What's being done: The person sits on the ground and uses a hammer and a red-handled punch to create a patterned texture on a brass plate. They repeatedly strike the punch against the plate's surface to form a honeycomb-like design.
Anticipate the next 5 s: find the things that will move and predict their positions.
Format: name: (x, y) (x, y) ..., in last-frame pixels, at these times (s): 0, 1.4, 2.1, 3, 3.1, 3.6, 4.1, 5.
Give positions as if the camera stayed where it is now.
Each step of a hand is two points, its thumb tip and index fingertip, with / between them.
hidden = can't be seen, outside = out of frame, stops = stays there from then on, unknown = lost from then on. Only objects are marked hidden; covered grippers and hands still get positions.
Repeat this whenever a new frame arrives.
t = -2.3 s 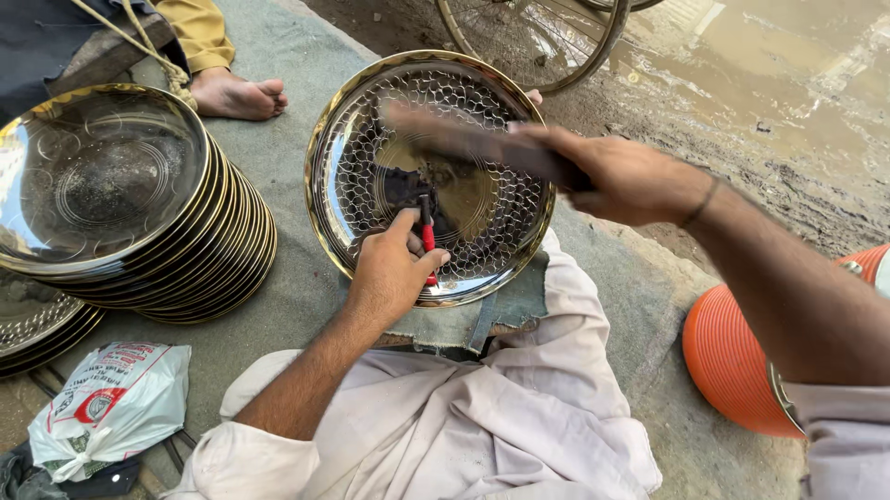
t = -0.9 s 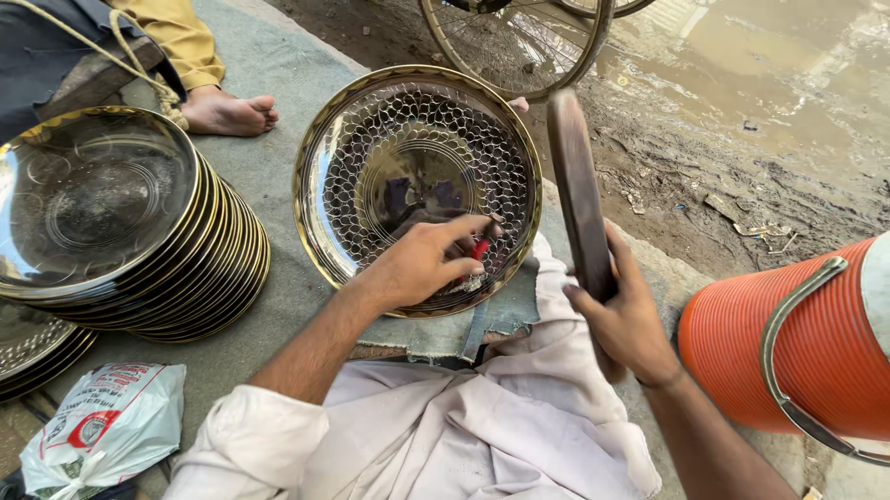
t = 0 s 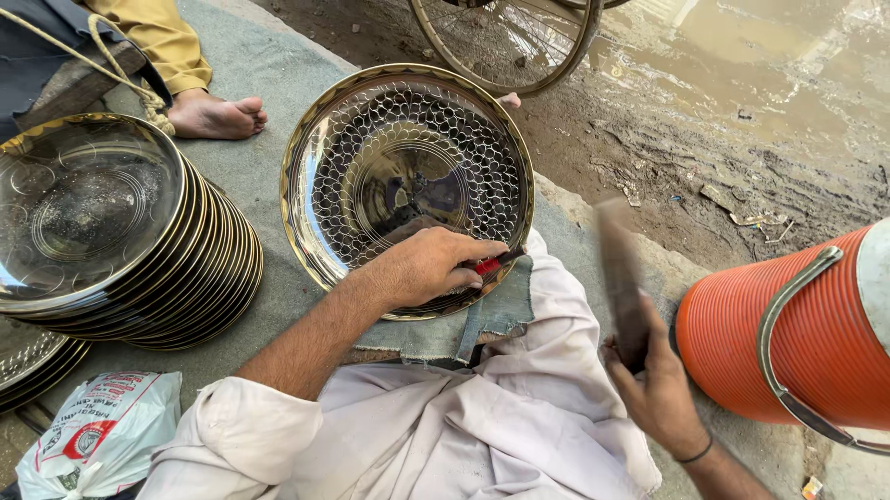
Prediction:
wooden mallet stick: (626, 303) (611, 212) (657, 299) (602, 191) (611, 146) (584, 187) (631, 288) (605, 247)
red-handled punch: (491, 265) (467, 234) (495, 253) (442, 221) (438, 223) (450, 224) (482, 236) (463, 226)
left hand: (479, 286)/(505, 248) (473, 258)/(469, 208) (482, 273)/(509, 235) (457, 239)/(438, 199) (453, 240)/(430, 200) (465, 243)/(446, 197) (485, 256)/(494, 209) (471, 244)/(467, 196)
right hand: (608, 349)/(647, 286) (637, 280)/(610, 192) (629, 358)/(662, 289) (626, 241)/(621, 149) (624, 204)/(624, 103) (618, 203)/(576, 130) (628, 346)/(644, 274) (620, 288)/(619, 201)

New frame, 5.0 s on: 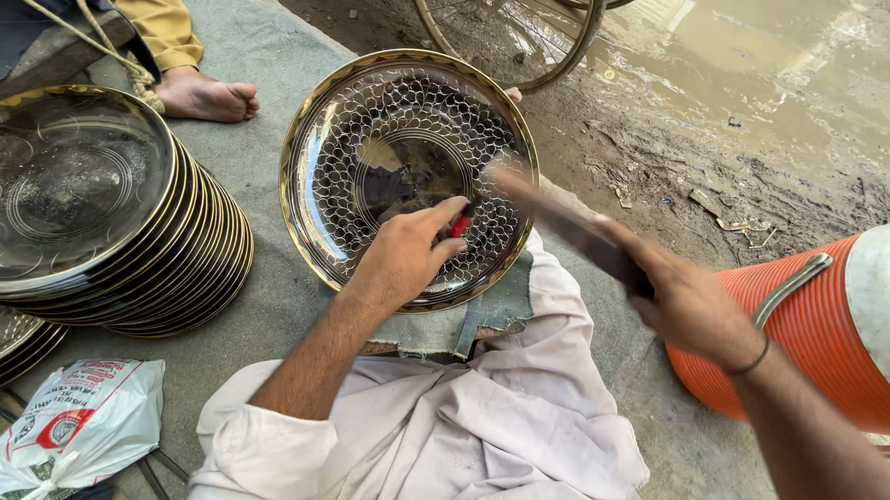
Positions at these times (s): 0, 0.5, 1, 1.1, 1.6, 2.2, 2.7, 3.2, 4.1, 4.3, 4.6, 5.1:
wooden mallet stick: (601, 250) (583, 193) (563, 180) (582, 162) (580, 155) (621, 264) (634, 305) (602, 231) (626, 272) (570, 283) (590, 272) (545, 217)
red-handled punch: (460, 225) (444, 224) (415, 225) (409, 227) (427, 214) (458, 219) (485, 243) (454, 220) (460, 226) (455, 227) (453, 223) (376, 184)
left hand: (468, 243)/(465, 194) (452, 241)/(437, 198) (434, 237)/(405, 202) (431, 237)/(399, 206) (441, 231)/(415, 190) (467, 232)/(470, 185) (466, 254)/(501, 231) (457, 234)/(465, 190) (448, 246)/(478, 211) (448, 242)/(476, 209) (445, 245)/(467, 207) (397, 204)/(381, 165)
right hand: (614, 291)/(616, 205) (621, 233)/(575, 157) (589, 197)/(540, 143) (583, 177)/(526, 128) (599, 179)/(539, 123) (626, 326)/(636, 246) (608, 349)/(645, 292) (612, 284)/(605, 209) (588, 317)/(594, 292) (553, 337)/(579, 314) (547, 316)/(571, 299) (516, 272)/(542, 245)

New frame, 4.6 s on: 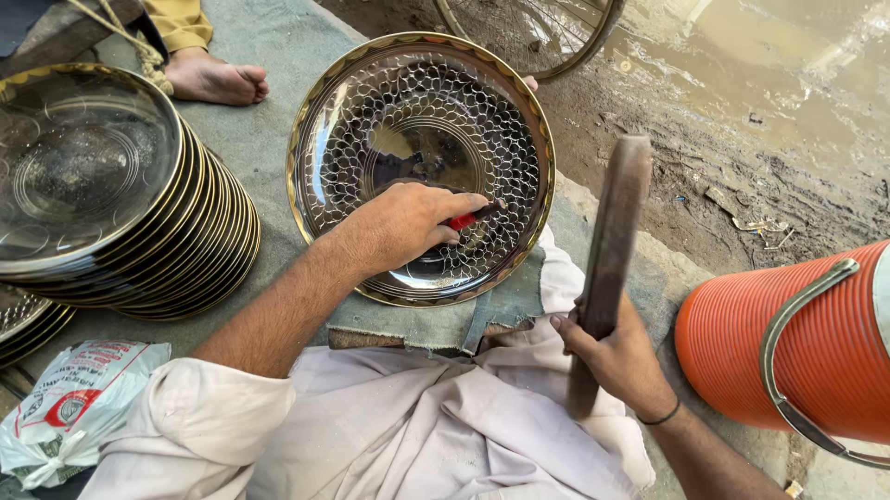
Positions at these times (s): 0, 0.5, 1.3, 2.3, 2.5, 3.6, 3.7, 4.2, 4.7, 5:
wooden mallet stick: (605, 275) (562, 215) (584, 274) (589, 231) (534, 190) (584, 202) (606, 212) (524, 207) (619, 298) (611, 251)
red-handled punch: (467, 218) (390, 175) (431, 235) (441, 239) (404, 232) (438, 230) (451, 234) (405, 209) (470, 228) (464, 227)
left hand: (457, 241)/(482, 202) (411, 196)/(396, 155) (441, 257)/(431, 197) (443, 262)/(446, 210) (420, 252)/(394, 207) (447, 255)/(437, 212) (458, 260)/(457, 212) (421, 226)/(410, 186) (467, 246)/(483, 206) (463, 242)/(476, 198)
right hand: (559, 317)/(583, 301) (529, 271)/(557, 245) (573, 319)/(586, 234) (587, 284)/(566, 208) (579, 218)/(507, 160) (616, 248)/(546, 164) (615, 270)/(603, 178) (518, 252)/(540, 180) (599, 338)/(631, 266) (597, 298)/(619, 207)

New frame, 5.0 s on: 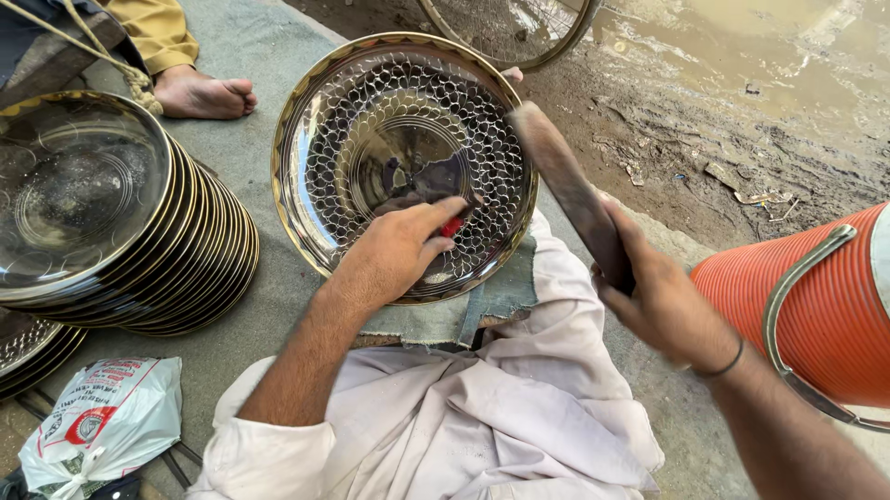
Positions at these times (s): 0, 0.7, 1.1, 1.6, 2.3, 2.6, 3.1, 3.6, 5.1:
wooden mallet stick: (601, 236) (572, 207) (608, 303) (547, 160) (497, 130) (564, 151) (593, 321) (644, 292) (451, 102)
red-handled punch: (452, 225) (431, 216) (469, 243) (420, 219) (393, 228) (422, 213) (476, 261) (479, 237) (391, 222)
left hand: (452, 240)/(462, 195) (440, 236)/(430, 195) (456, 261)/(482, 228) (434, 239)/(412, 197) (418, 235)/(388, 209) (438, 235)/(424, 198) (462, 273)/(486, 263) (460, 251)/(492, 225) (415, 223)/(379, 203)
right hand: (591, 285)/(605, 192) (595, 247)/(556, 156) (607, 347)/(616, 275) (578, 196)/(517, 126) (507, 146)/(400, 90) (601, 170)/(518, 110) (604, 371)/(613, 301) (617, 333)/(663, 273) (445, 145)/(374, 71)

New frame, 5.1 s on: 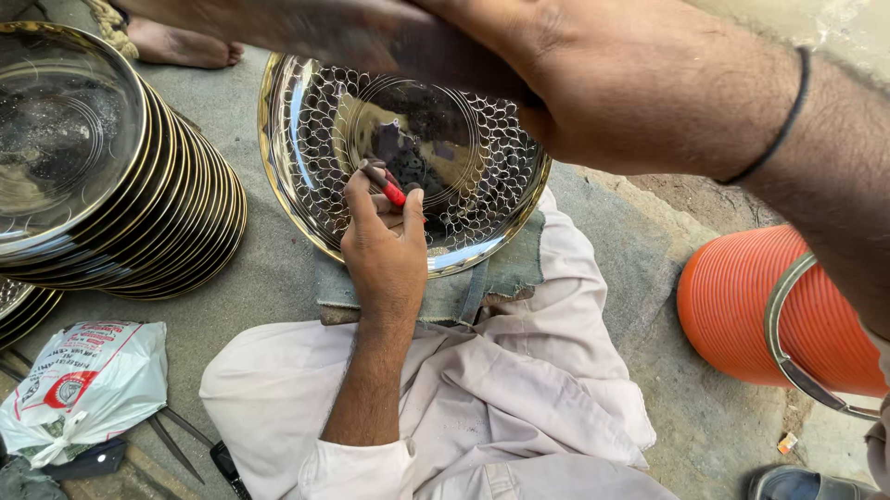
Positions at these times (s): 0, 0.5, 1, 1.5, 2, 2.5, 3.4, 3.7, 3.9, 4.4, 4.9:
wooden mallet stick: (487, 56) (625, 170) (605, 212) (460, 113) (592, 125) (687, 190) (611, 296) (606, 281) (616, 239) (557, 107) (597, 119)
red-handled punch: (392, 192) (451, 184) (408, 193) (390, 207) (437, 181) (466, 194) (474, 213) (472, 217) (461, 195) (387, 188) (430, 183)
left hand: (418, 194)/(381, 171) (459, 206)/(452, 155) (430, 203)/(405, 174) (418, 203)/(385, 203) (455, 204)/(437, 158) (472, 216)/(471, 165) (460, 232)/(497, 196) (454, 228)/(488, 205) (456, 219)/(472, 171) (409, 200)/(378, 168) (440, 210)/(430, 157)
right hand: (473, 107)/(401, 10) (643, 208)/(603, 125) (593, 266)/(617, 178) (457, 109)/(353, 58) (639, 161)/(574, 85) (637, 260)/(685, 198) (601, 336)/(629, 275) (609, 322)/(627, 262) (610, 280)/(631, 208) (551, 120)/(473, 87) (504, 216)/(518, 107)

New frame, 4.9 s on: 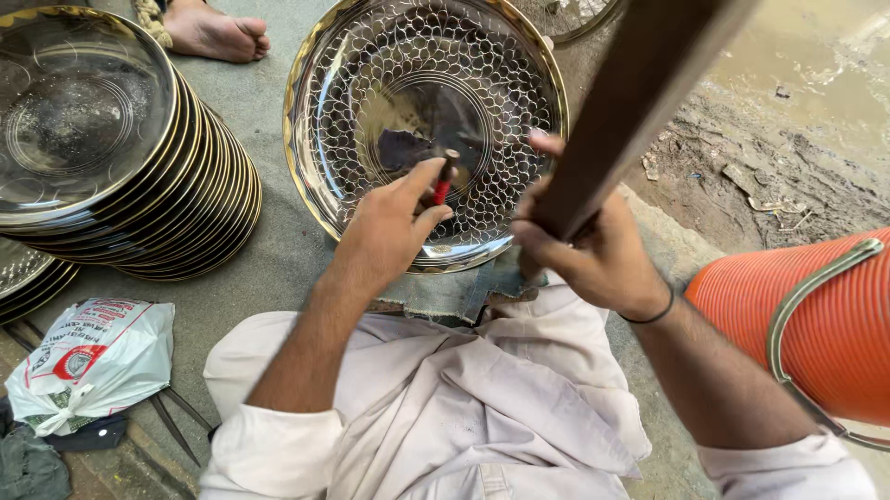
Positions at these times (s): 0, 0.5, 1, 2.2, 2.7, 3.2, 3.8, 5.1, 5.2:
wooden mallet stick: (605, 132) (592, 294) (644, 226) (641, 291) (658, 236) (624, 115) (658, 200) (645, 189) (621, 156)
red-handled punch: (441, 187) (476, 226) (461, 160) (489, 164) (494, 177) (443, 158) (485, 162) (467, 167) (449, 161)
left hand: (449, 214)/(443, 163) (452, 243)/(481, 217) (471, 184)/(459, 131) (491, 189)/(512, 134) (489, 194)/(514, 153) (456, 174)/(434, 127) (489, 182)/(500, 127) (469, 184)/(479, 132) (456, 181)/(450, 131)
right hand: (510, 222)/(529, 117) (601, 332)/(626, 266) (637, 289)/(669, 207) (622, 340)/(668, 287) (646, 292)/(672, 221) (673, 160)/(612, 75) (668, 262)/(666, 165) (634, 248)/(641, 166) (657, 198)/(628, 117)

